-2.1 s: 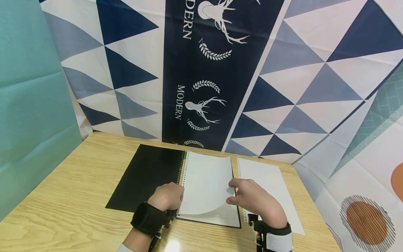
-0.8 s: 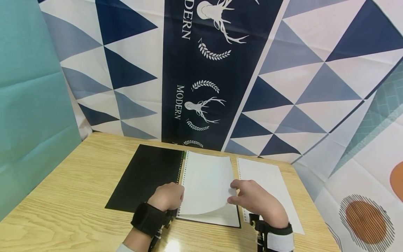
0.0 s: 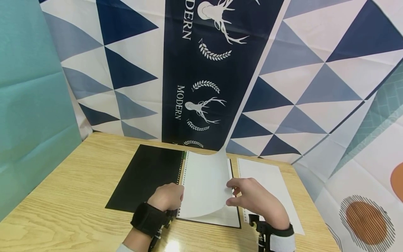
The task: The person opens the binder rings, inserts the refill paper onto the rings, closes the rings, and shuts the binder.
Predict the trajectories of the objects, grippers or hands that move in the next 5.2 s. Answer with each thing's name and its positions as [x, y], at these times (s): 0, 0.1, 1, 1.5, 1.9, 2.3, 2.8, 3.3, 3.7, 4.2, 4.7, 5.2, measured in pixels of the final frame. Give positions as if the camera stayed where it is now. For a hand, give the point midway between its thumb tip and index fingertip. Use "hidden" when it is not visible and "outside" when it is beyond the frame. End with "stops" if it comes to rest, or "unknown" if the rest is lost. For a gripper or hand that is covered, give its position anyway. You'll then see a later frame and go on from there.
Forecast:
left hand: [185, 203] [186, 203] [186, 203] [193, 193] [193, 193] [202, 171] [201, 165] [201, 166] [201, 166] [201, 166] [200, 166] [194, 164]
right hand: [234, 197] [234, 197] [235, 198] [235, 197] [232, 196] [221, 198] [187, 215] [186, 223] [186, 231] stops

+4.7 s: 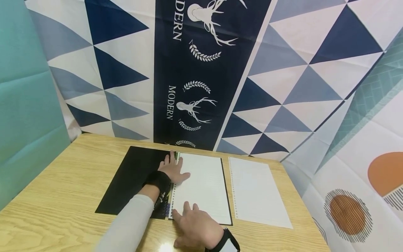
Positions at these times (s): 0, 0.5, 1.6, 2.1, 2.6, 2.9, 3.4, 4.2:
left hand: [192, 166] [186, 164] [184, 164] [184, 164] [179, 187] [179, 194] [179, 197] [187, 187]
right hand: [179, 230] [179, 229] [179, 229] [180, 229] [181, 228] [182, 228] [179, 227] [205, 194]

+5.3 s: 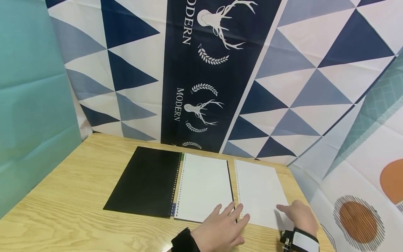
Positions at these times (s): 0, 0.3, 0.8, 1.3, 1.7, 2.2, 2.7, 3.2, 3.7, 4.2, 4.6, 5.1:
white punched refill sheet: [262, 193] [262, 193] [262, 193] [260, 193] [261, 191] [263, 187] [262, 184] [259, 176] [254, 180] [250, 180] [238, 164] [229, 169]
left hand: [255, 229] [254, 231] [250, 238] [248, 238] [250, 237] [253, 232] [255, 226] [252, 208] [243, 205] [237, 192] [223, 176] [209, 165]
right hand: [290, 211] [291, 215] [291, 217] [298, 215] [298, 214] [299, 212] [300, 208] [294, 199] [290, 198] [284, 194] [273, 185] [264, 174]

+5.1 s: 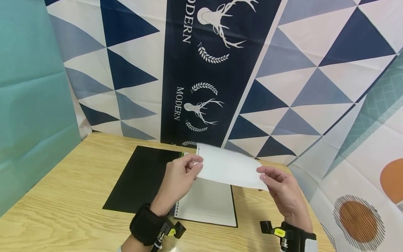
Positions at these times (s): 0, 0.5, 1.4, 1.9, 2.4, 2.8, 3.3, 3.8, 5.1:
white punched refill sheet: [229, 168] [224, 178] [210, 190] [211, 184] [211, 178] [211, 176] [210, 174] stops
left hand: [209, 164] [203, 171] [195, 191] [195, 184] [193, 182] stops
right hand: [264, 174] [259, 178] [240, 196] [241, 188] [243, 180] stops

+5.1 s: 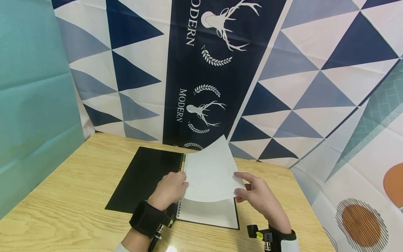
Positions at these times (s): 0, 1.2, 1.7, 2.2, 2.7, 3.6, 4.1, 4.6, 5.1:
white punched refill sheet: [212, 174] [212, 174] [211, 174] [212, 175] [211, 176] [211, 177] [210, 176] [210, 177] [208, 182]
left hand: [193, 185] [194, 187] [193, 188] [194, 188] [194, 188] [193, 189] [192, 188] [192, 189] [189, 193]
right hand: [242, 183] [242, 183] [241, 183] [242, 184] [241, 184] [240, 185] [239, 185] [239, 186] [237, 191]

